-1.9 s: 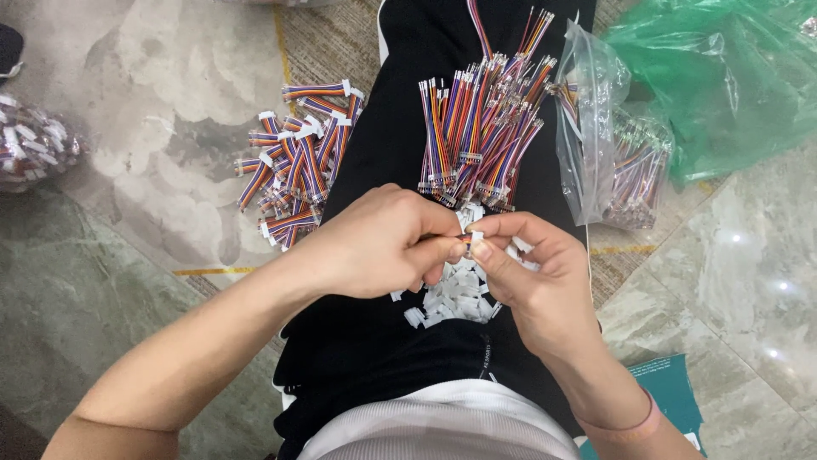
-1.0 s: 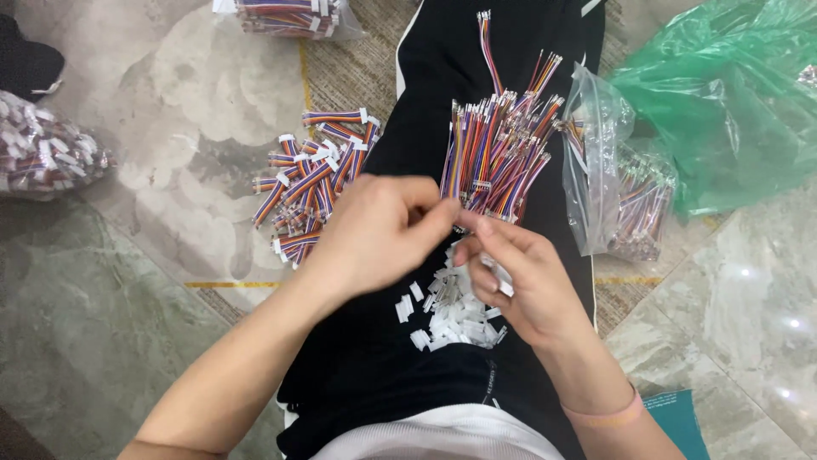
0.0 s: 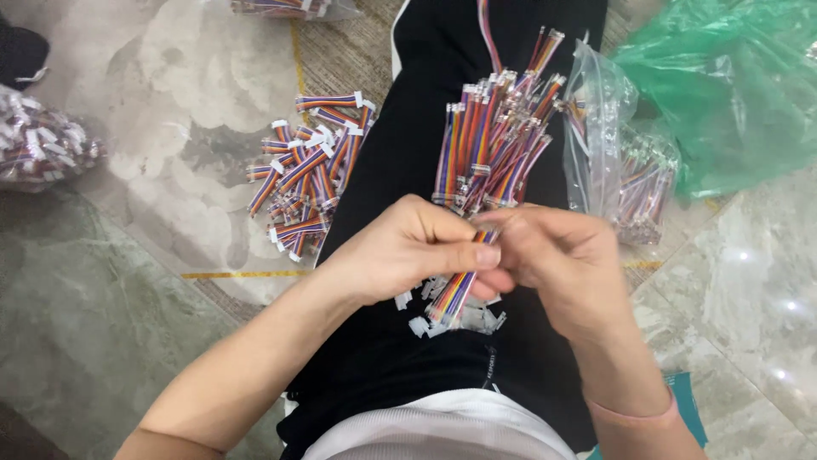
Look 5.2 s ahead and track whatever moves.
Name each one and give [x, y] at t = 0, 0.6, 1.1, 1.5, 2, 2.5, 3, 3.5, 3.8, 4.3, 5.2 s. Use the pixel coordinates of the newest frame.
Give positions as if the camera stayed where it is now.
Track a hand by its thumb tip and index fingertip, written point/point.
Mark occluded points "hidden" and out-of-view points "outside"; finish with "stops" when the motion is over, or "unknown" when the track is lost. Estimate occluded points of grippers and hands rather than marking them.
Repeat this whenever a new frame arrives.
multicolored ribbon cable: [460, 281] [464, 240] [475, 259] [480, 269] [429, 274] [462, 264] [463, 259] [472, 251] [470, 242] [465, 244] [330, 126]
small white plastic connector: hidden [510, 226] [502, 238] [496, 248] [488, 259] [484, 262] [482, 259] [491, 245] [486, 238] [479, 243] [315, 108]
handful of white plastic connectors: [518, 261] [526, 269] [529, 278] [531, 285] [534, 293] [534, 296] [536, 275] [534, 265] [527, 262] [519, 268] [506, 270]
left hand: [489, 258]/[501, 267] [467, 247]/[476, 261] [468, 271]/[479, 285] [474, 282]/[480, 294] [463, 277]/[459, 293] [462, 275]/[456, 294] [456, 275]/[453, 288] [463, 274]/[461, 290] [462, 259]/[453, 285] [456, 257]/[441, 280] [449, 199]/[417, 198]
right hand: [511, 224]/[491, 224] [516, 240]/[494, 181] [493, 264]/[482, 249] [499, 273]/[478, 238] [504, 273]/[488, 260] [502, 273]/[486, 260] [497, 268]/[485, 256] [498, 258]/[491, 242] [491, 253]/[484, 237] [479, 260]/[474, 250] [473, 223]/[459, 213]

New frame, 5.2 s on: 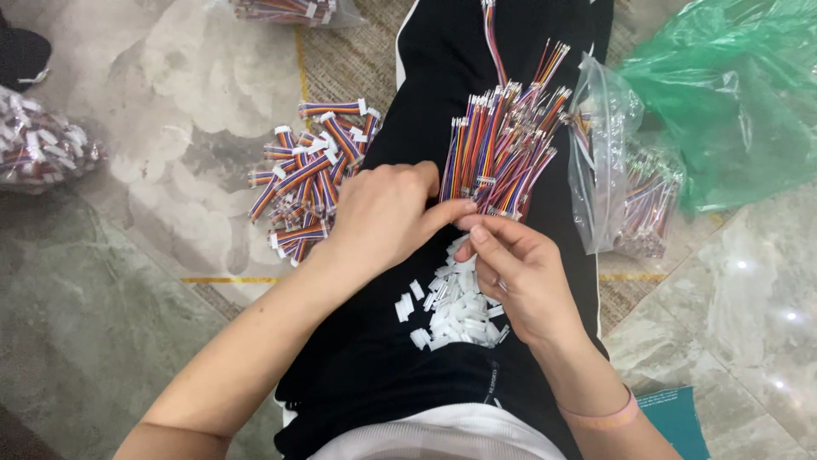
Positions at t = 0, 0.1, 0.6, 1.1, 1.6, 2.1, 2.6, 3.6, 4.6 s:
multicolored ribbon cable: [454, 160] [454, 160] [462, 178] [466, 203] [453, 278] [445, 272] [467, 263] [470, 283] [462, 277]
left hand: [455, 205]/[424, 203] [444, 196]/[420, 200] [443, 212]/[436, 227] [479, 237]/[491, 234] [486, 249]/[491, 264] [475, 250]/[484, 264] [462, 270]/[469, 292] [461, 292]/[466, 302] [450, 291]/[449, 306]
right hand: [480, 228]/[465, 219] [478, 229]/[465, 221] [484, 222]/[466, 210] [468, 260]/[460, 261] [511, 240]/[494, 220] [504, 225]/[483, 225] [498, 236]/[473, 233] [487, 292]/[476, 274] [496, 288]/[477, 266]

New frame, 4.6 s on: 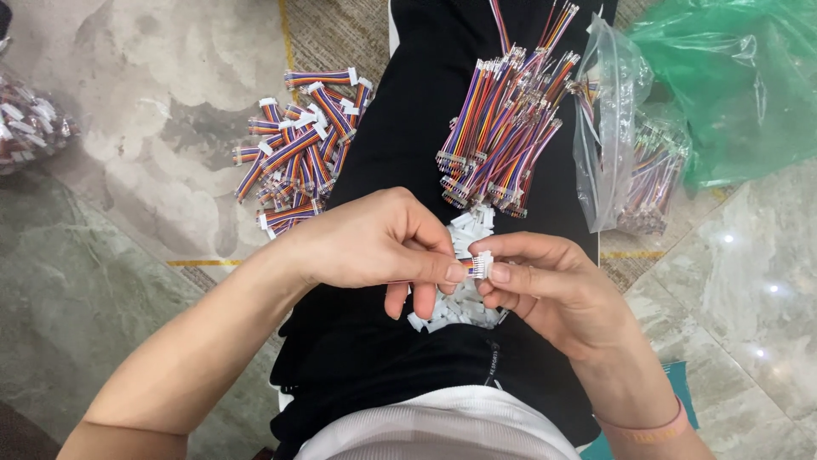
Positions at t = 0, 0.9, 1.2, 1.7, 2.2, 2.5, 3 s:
right hand: [499, 274]/[479, 250] [502, 279]/[481, 250] [500, 274]/[481, 248] [501, 273]/[480, 253] [487, 277]/[480, 254] [482, 267]/[478, 248] [485, 268]/[480, 249]

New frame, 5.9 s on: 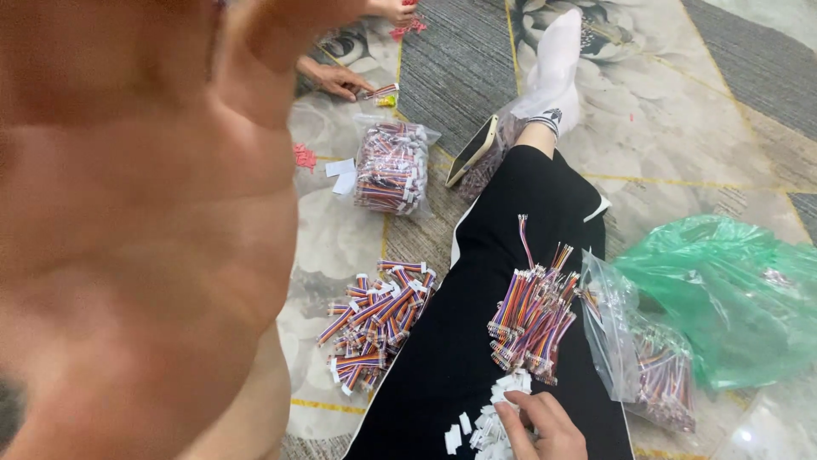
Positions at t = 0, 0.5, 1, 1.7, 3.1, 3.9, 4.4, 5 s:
multicolored ribbon cable: hidden hidden hidden [507, 321] [469, 378] [530, 405] [539, 384] [522, 355]
handful of white plastic connectors: hidden hidden hidden [545, 414] [544, 385] [600, 382] [582, 385] [556, 389]
right hand: [501, 410]/[504, 407] [470, 431]/[477, 409] [468, 434]/[472, 429] [545, 369]/[514, 373] [523, 343]/[501, 337] [569, 371]/[557, 364] [570, 356]/[556, 351] [542, 351]/[533, 348]

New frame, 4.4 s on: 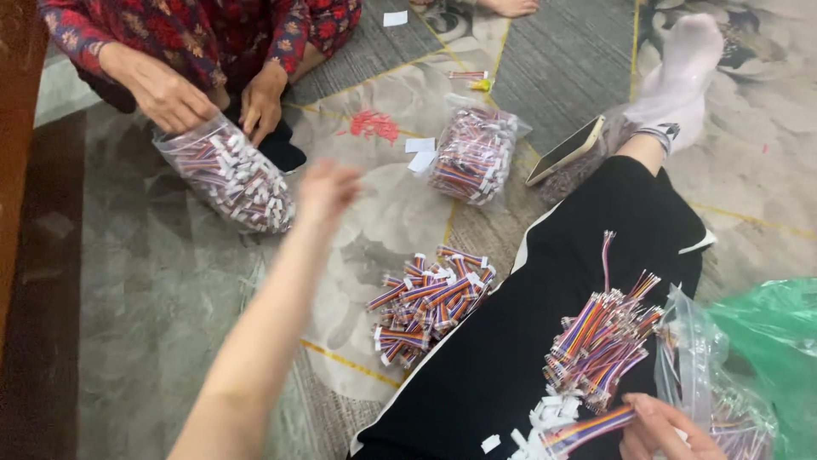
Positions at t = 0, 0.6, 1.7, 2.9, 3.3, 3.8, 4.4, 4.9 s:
multicolored ribbon cable: [592, 428] [601, 395] [559, 394] [552, 397] [557, 431] [549, 425] [513, 417] [513, 417]
handful of white plastic connectors: [656, 451] [630, 446] outside outside outside outside outside outside
left hand: [342, 178]/[331, 160] [600, 409]/[598, 418] [566, 402]/[565, 416] [553, 403]/[556, 417] [550, 428]/[554, 441] [555, 425]/[560, 444] [544, 428]/[534, 447] [544, 430]/[536, 445]
right hand: [640, 412]/[623, 400] [624, 399]/[611, 391] [619, 417]/[570, 394] [584, 405]/[570, 419] [585, 451]/[566, 414] [571, 450]/[557, 431] stops

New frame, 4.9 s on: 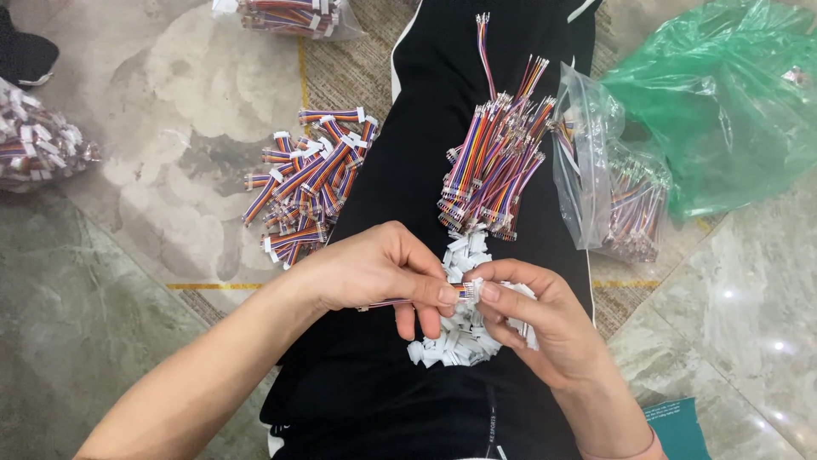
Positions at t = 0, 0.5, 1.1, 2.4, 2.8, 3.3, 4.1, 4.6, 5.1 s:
multicolored ribbon cable: [415, 298] [448, 285] [455, 287] [454, 294] [456, 285] [460, 282] [464, 282] [464, 280] [459, 276]
small white plastic connector: [476, 290] [491, 278] [473, 284] hidden hidden hidden hidden hidden hidden
handful of white plastic connectors: [521, 319] [531, 317] [523, 315] [516, 303] [515, 301] [505, 319] [511, 320] [522, 324] [513, 329]
left hand: [448, 300]/[447, 315] [451, 291]/[451, 305] [451, 295]/[452, 309] [452, 303]/[451, 323] [458, 295]/[460, 312] [457, 292]/[463, 305] [465, 295]/[471, 308] [461, 287]/[474, 296] [460, 283]/[470, 293]
right hand: [490, 292]/[473, 281] [504, 277]/[492, 267] [489, 286]/[477, 279] [482, 289]/[470, 289] [482, 277]/[472, 277] [493, 269]/[460, 265] [488, 278]/[461, 275] [491, 296]/[471, 255] [478, 295]/[454, 282]

